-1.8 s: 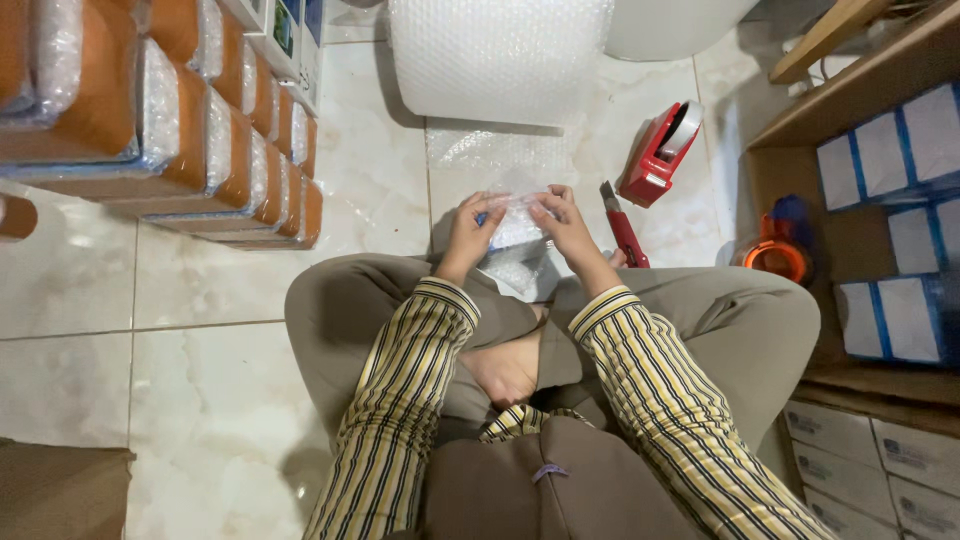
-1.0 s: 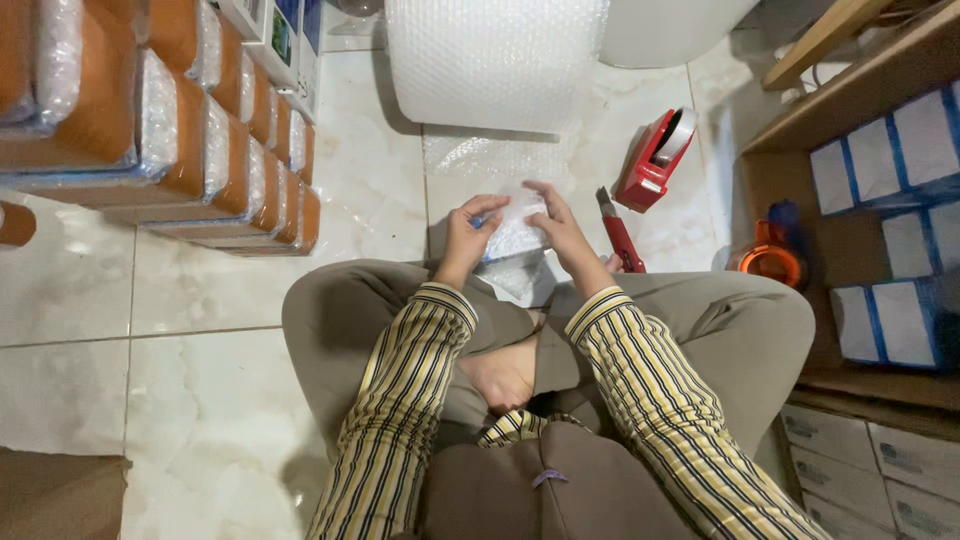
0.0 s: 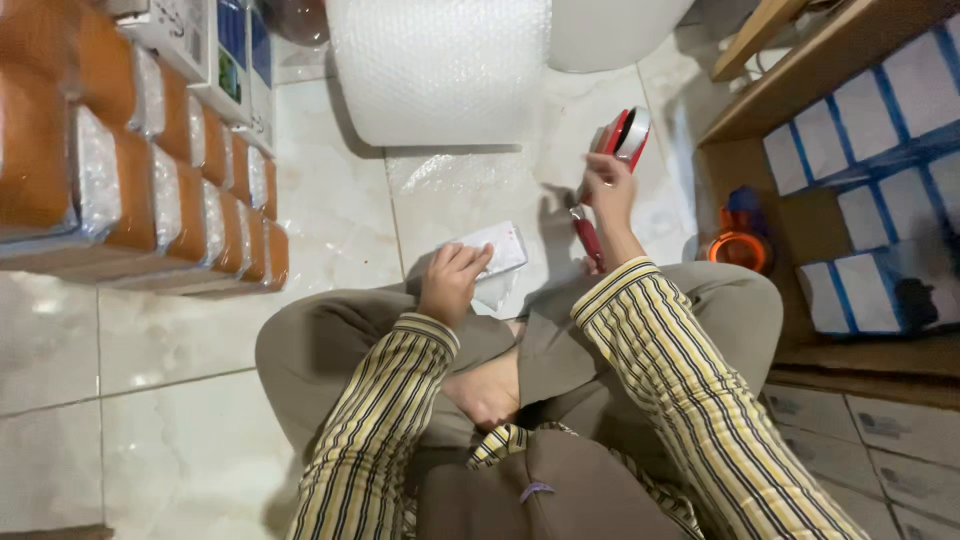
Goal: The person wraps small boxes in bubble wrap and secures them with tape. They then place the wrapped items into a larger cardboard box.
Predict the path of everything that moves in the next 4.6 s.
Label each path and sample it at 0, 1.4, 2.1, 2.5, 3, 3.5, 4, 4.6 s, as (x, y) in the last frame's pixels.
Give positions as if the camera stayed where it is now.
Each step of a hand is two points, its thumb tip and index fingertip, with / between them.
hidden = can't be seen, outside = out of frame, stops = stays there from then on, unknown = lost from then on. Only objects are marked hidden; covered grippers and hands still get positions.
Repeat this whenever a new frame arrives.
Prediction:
bubble-wrapped blue and white pump box: (486, 252) (484, 255) (484, 255) (484, 253) (498, 257) (495, 256) (484, 235) (509, 257)
left hand: (480, 266)/(493, 252) (481, 270)/(472, 271) (478, 263)/(467, 237) (444, 242)/(435, 249) (504, 297)/(456, 220) (493, 288)/(447, 213) (492, 264)/(450, 243) (511, 289)/(509, 256)
right hand: (581, 178)/(582, 158) (484, 262)/(500, 280) (494, 277)/(510, 279) (521, 268)/(533, 270) (560, 263)/(543, 188) (545, 277)/(517, 237) (517, 263)/(524, 217) (563, 210)/(563, 187)

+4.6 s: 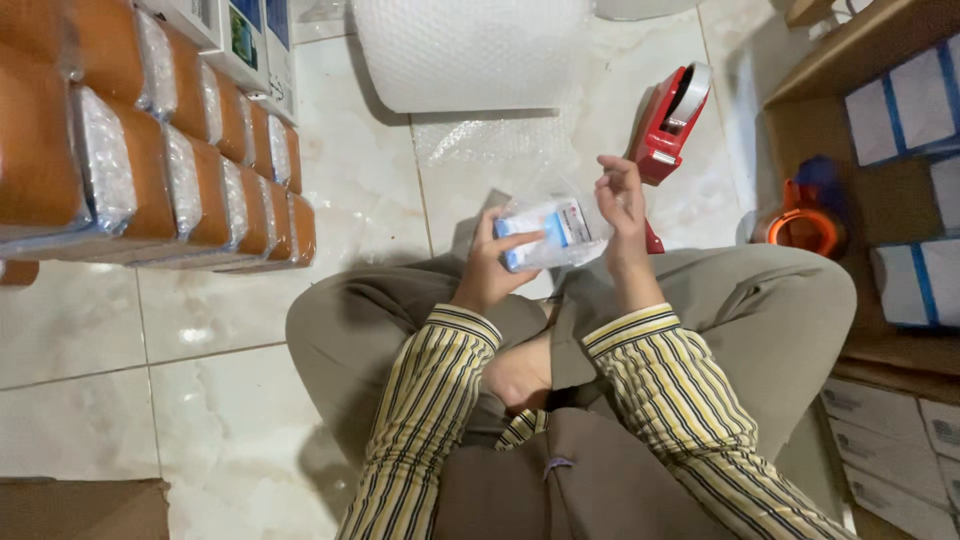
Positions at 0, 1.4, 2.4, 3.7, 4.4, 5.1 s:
bubble-wrapped blue and white pump box: (540, 235) (522, 227) (520, 234) (521, 234) (510, 231) (525, 239)
left hand: (542, 270)/(540, 235) (518, 222)/(514, 220) (514, 217)/(513, 197) (525, 249)/(532, 236) (527, 253)/(533, 246) (534, 248)/(522, 223)
right hand: (603, 187)/(604, 159) (536, 215)/(549, 220) (535, 209)/(538, 197) (667, 140)/(666, 146) (535, 221)/(532, 231) (540, 263)/(558, 252)

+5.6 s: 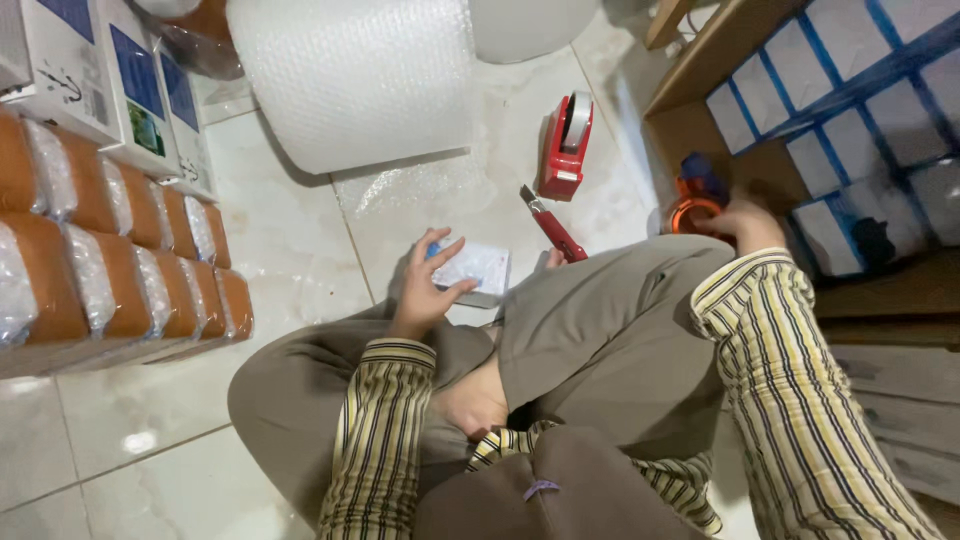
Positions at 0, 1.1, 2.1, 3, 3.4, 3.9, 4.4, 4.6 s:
bubble-wrapped blue and white pump box: (470, 270) (435, 268) (391, 248) (378, 244) (418, 246) (429, 255) (390, 247) (409, 262)
orange and blue packing tape gun: (698, 202) (480, 268) (468, 269) (459, 268) (487, 260) (485, 265) (550, 206) (655, 172)
left hand: (477, 281)/(464, 242) (462, 297)/(453, 228) (383, 265)/(379, 208) (445, 290)/(435, 217) (415, 267)/(410, 214) (421, 271)/(452, 229) (412, 273)/(375, 224) (382, 251)/(332, 217)
right hand: (694, 226)/(735, 196) (504, 300)/(466, 243) (490, 295)/(454, 248) (481, 295)/(446, 250) (506, 285)/(470, 237) (502, 293)/(486, 262) (557, 225)/(539, 157) (675, 185)/(660, 120)

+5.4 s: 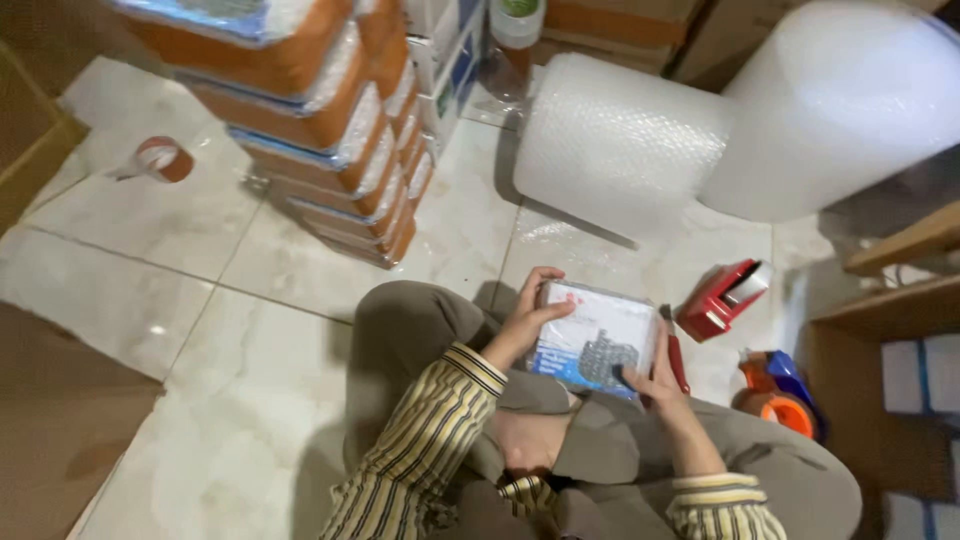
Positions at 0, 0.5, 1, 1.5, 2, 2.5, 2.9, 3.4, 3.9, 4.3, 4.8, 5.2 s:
bubble-wrapped blue and white pump box: (594, 341) (487, 324) (277, 283) (344, 283) stops
short roll of bubble wrap: (621, 150) (621, 150) (621, 150) (621, 150) (621, 150) (621, 150) (621, 150) (615, 196) (640, 79) (636, 128) stops
left hand: (570, 307)/(561, 280) (478, 342)/(427, 324) (272, 290)/(236, 312) (341, 297)/(304, 313) (353, 291)/(301, 311) (556, 291)/(559, 254) (578, 273)/(590, 247) (574, 320)/(588, 296) (589, 341)/(583, 346) (569, 392)/(585, 364) (567, 366)/(579, 364) (573, 365)/(582, 355)
right hand: (623, 368)/(650, 308) (521, 394)/(555, 324) (514, 386)/(520, 338) (505, 380)/(512, 338) (500, 381)/(504, 342) (535, 367)/(534, 337) (557, 361)/(558, 337) (575, 273)/(588, 263) (600, 353)/(597, 339) (790, 374)/(808, 356) (951, 515)/outside (959, 516)/outside

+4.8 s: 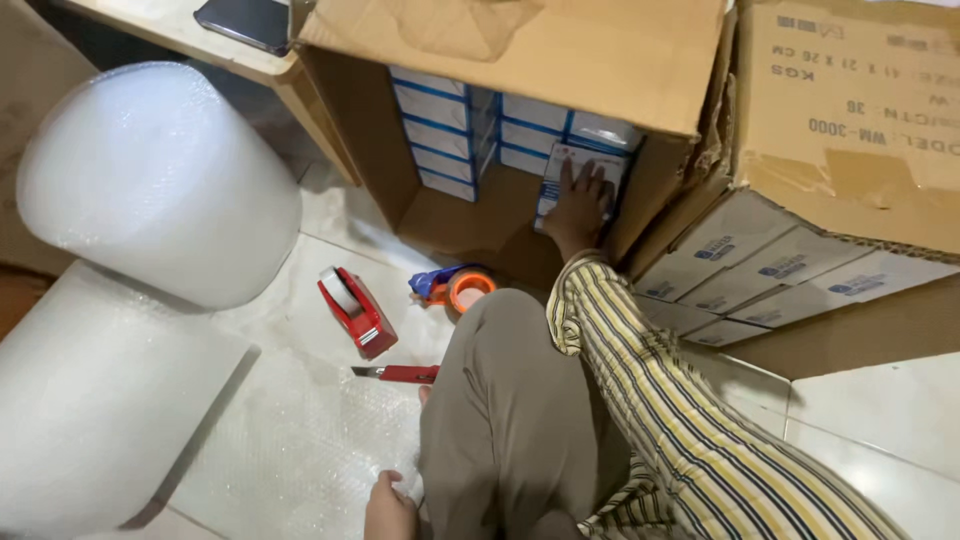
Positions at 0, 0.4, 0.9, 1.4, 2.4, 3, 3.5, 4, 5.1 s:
blue and white water pump box: (579, 183) (573, 189) (428, 251) (279, 499) (257, 498) (260, 486) (265, 482) (260, 483) (284, 520)
left hand: (397, 501)/(399, 481) (395, 498)/(388, 479) (382, 498)/(386, 482) (396, 506)/(400, 505) (316, 495)/(248, 507) (314, 492)/(250, 503) (312, 490)/(245, 502) (313, 489)/(247, 503) (404, 525)/(407, 520)
right hand: (544, 218)/(568, 159) (542, 221)/(564, 156) (445, 292)/(424, 217) (349, 491)/(265, 483) (299, 488)/(291, 422) (307, 467)/(294, 411) (310, 460)/(299, 406) (306, 463)/(294, 408) (420, 523)/(369, 508)

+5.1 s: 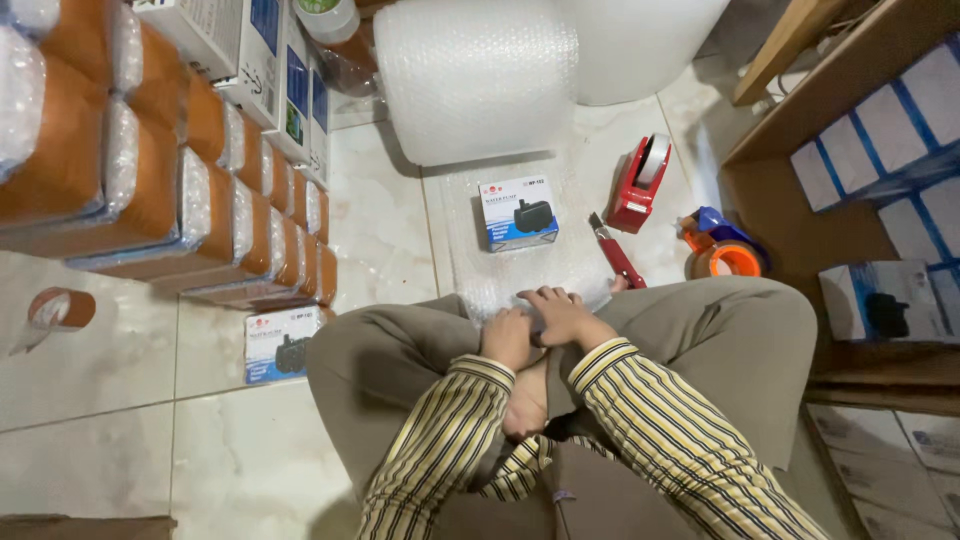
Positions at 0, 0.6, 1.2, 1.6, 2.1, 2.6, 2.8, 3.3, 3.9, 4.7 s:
red utility knife: (615, 253) (615, 253) (615, 253) (615, 253) (621, 260) (595, 190) (530, 182) (468, 206) (644, 159) (598, 247)
short roll of bubble wrap: (475, 81) (488, 121) (490, 120) (488, 122) (470, 80) stops
sheet of bubble wrap: hidden hidden (531, 257) (528, 258) (536, 253) (529, 253) (523, 248) (504, 272) (539, 260) (542, 274)
left hand: (526, 329)/(527, 330) (515, 296)/(515, 303) (494, 226)/(500, 228) (513, 229)/(508, 229) (514, 232)/(509, 233) (511, 232)/(501, 219) (511, 227)/(469, 172) (457, 230)/(460, 209) (456, 227)/(459, 205) (522, 278)/(524, 275)
right hand: (537, 341)/(520, 296) (552, 296)/(548, 300) (539, 237)/(537, 230) (537, 234)/(536, 232) (637, 261)/(643, 264) (609, 216)/(609, 192) (548, 199)/(533, 182) (472, 219)/(466, 217) (624, 180)/(605, 181) (586, 219)/(589, 208)

